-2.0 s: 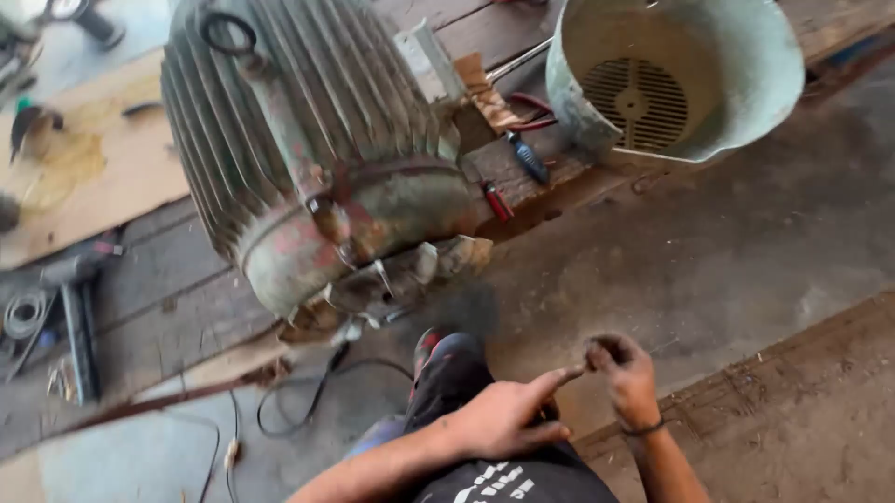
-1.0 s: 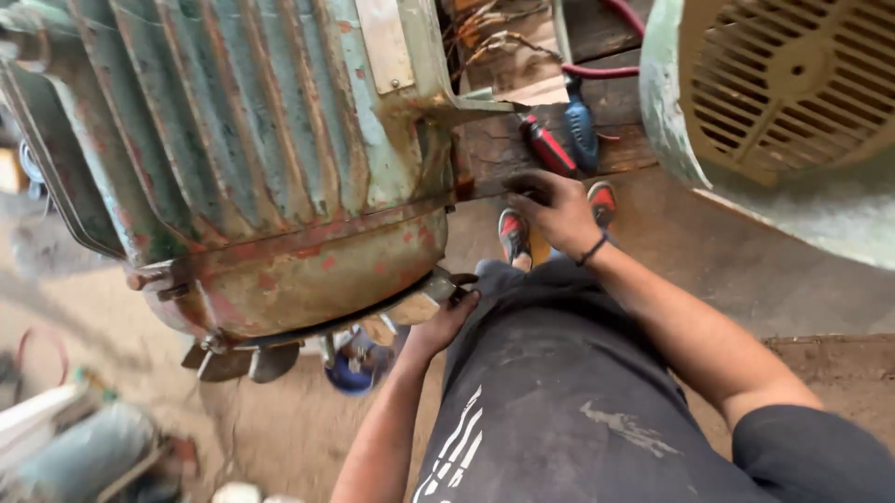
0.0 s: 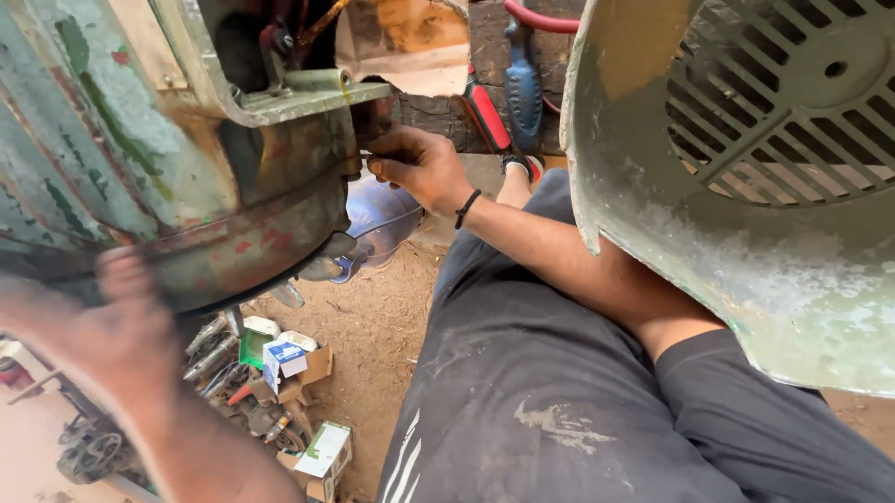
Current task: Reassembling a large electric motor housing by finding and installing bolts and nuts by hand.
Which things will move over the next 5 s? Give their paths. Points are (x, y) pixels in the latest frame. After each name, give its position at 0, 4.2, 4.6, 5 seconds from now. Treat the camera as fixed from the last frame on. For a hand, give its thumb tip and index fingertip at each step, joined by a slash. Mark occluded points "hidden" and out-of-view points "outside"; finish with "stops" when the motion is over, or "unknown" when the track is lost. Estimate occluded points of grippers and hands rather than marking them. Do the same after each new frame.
right hand: (372, 164)/(374, 152) (355, 145)/(370, 157) (359, 153)/(355, 147) (374, 157)/(372, 167)

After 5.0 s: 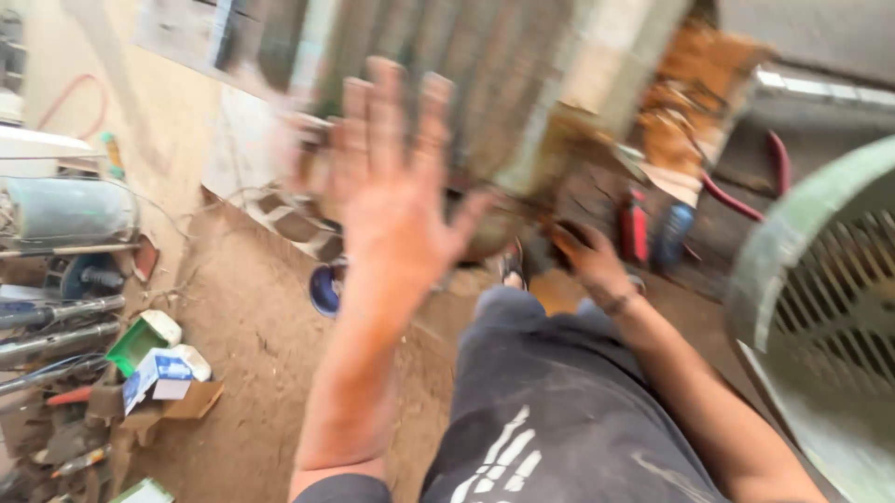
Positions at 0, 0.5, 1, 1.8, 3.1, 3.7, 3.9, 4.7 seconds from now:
left hand: (499, 194)/(435, 81) (233, 174)/(229, 111) (243, 172)/(250, 115) (252, 174)/(257, 117) stops
right hand: (552, 228)/(539, 234) (343, 205)/(370, 190) (317, 129)/(359, 141) (298, 117)/(340, 129) (257, 136)/(310, 113) (322, 129)/(365, 148) (277, 88)/(312, 122) (314, 134)/(364, 145)

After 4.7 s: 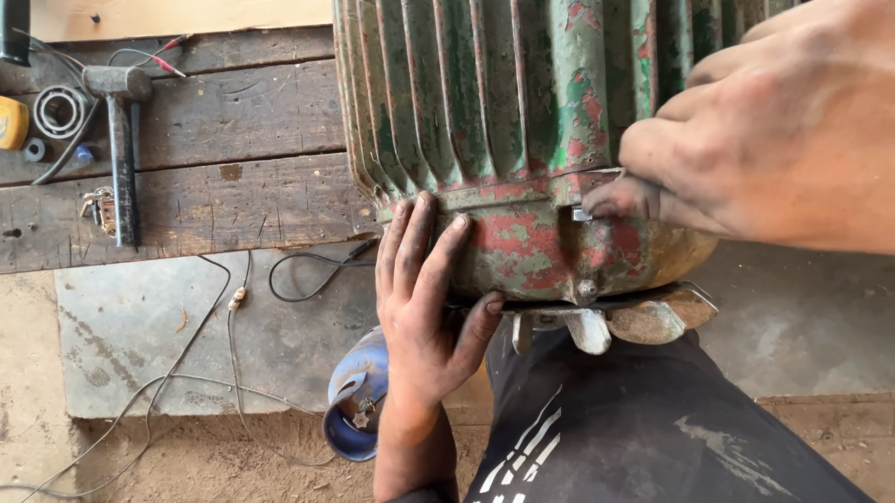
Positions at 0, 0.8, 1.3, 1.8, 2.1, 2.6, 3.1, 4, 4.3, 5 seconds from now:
small metal bolt: (615, 172) (624, 175) (629, 177) (627, 177) (625, 178) hidden hidden hidden (766, 98) hidden
left hand: (495, 296)/(459, 224) (496, 294)/(462, 220) (498, 296)/(463, 221) (498, 293)/(464, 222) (498, 292)/(464, 220) (496, 286)/(462, 215) (496, 284)/(462, 213) (503, 278)/(467, 214) (498, 268)/(462, 204) (454, 303)/(453, 276)
right hand: (591, 195)/(703, 166) (631, 153)/(669, 179) (619, 257)/(663, 134) (637, 162)/(694, 155) (637, 231)/(605, 142) (656, 148)/(639, 154) (662, 155)/(617, 162) (678, 90)/(734, 127) (802, 112)/(792, 87) (736, 219)/(757, 203)

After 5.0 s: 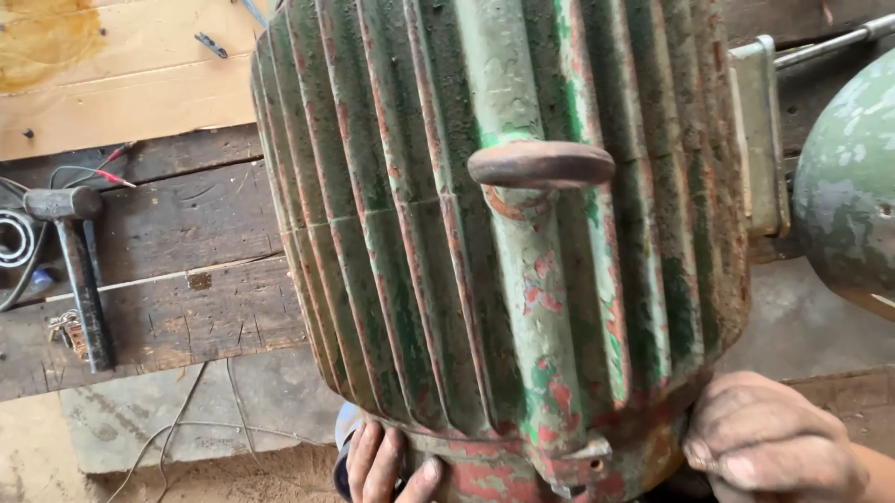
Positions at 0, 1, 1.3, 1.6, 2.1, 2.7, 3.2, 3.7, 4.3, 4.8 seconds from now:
left hand: (434, 490)/(431, 466) outside outside outside outside outside outside outside outside outside
right hand: (712, 468)/(733, 461) outside outside outside/(796, 489) (625, 283)/(623, 298) (616, 272)/(613, 312) (633, 287)/(628, 307) (637, 298)/(627, 301) (628, 305)/(616, 289) (638, 299)/(627, 287)

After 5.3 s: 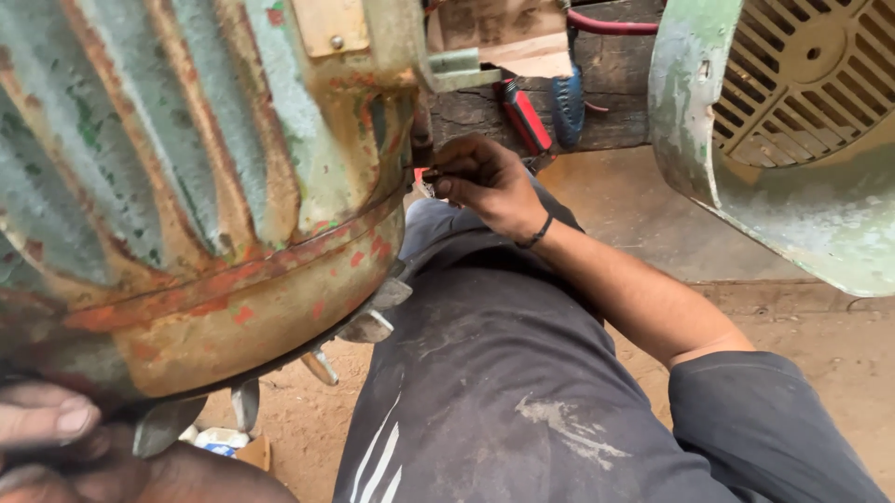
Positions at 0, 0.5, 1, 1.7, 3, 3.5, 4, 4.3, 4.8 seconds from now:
small metal bolt: (431, 176) (339, 257) outside outside hidden hidden hidden outside outside
left hand: (74, 427)/(66, 418) outside outside outside outside/(3, 492) outside/(3, 491) outside/(11, 486) stops
right hand: (438, 185)/(441, 162) (354, 258)/(344, 250) outside outside outside outside outside outside outside

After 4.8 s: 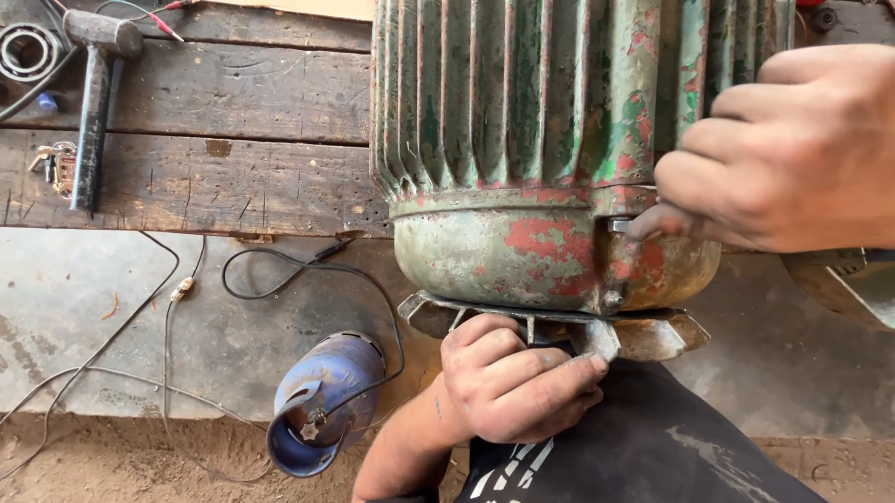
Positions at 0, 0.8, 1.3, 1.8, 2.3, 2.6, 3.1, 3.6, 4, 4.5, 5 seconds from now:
left hand: (596, 390)/(597, 357) (593, 385)/(596, 351) (593, 381)/(598, 348) (602, 381)/(604, 345) (595, 379)/(599, 345) (593, 374)/(593, 345) (591, 372)/(591, 343) (593, 360)/(594, 344) (582, 337)/(582, 314) (578, 338)/(582, 316) (585, 337)/(590, 325)
right hand: (629, 225)/(732, 182) (615, 240)/(739, 174) (633, 191)/(721, 206) (666, 187)/(673, 187) (656, 191)/(677, 173) (628, 221)/(723, 157) (689, 163)/(681, 166) (685, 226)/(637, 179) (709, 166)/(651, 179) (636, 251)/(672, 149) (636, 203)/(733, 181)

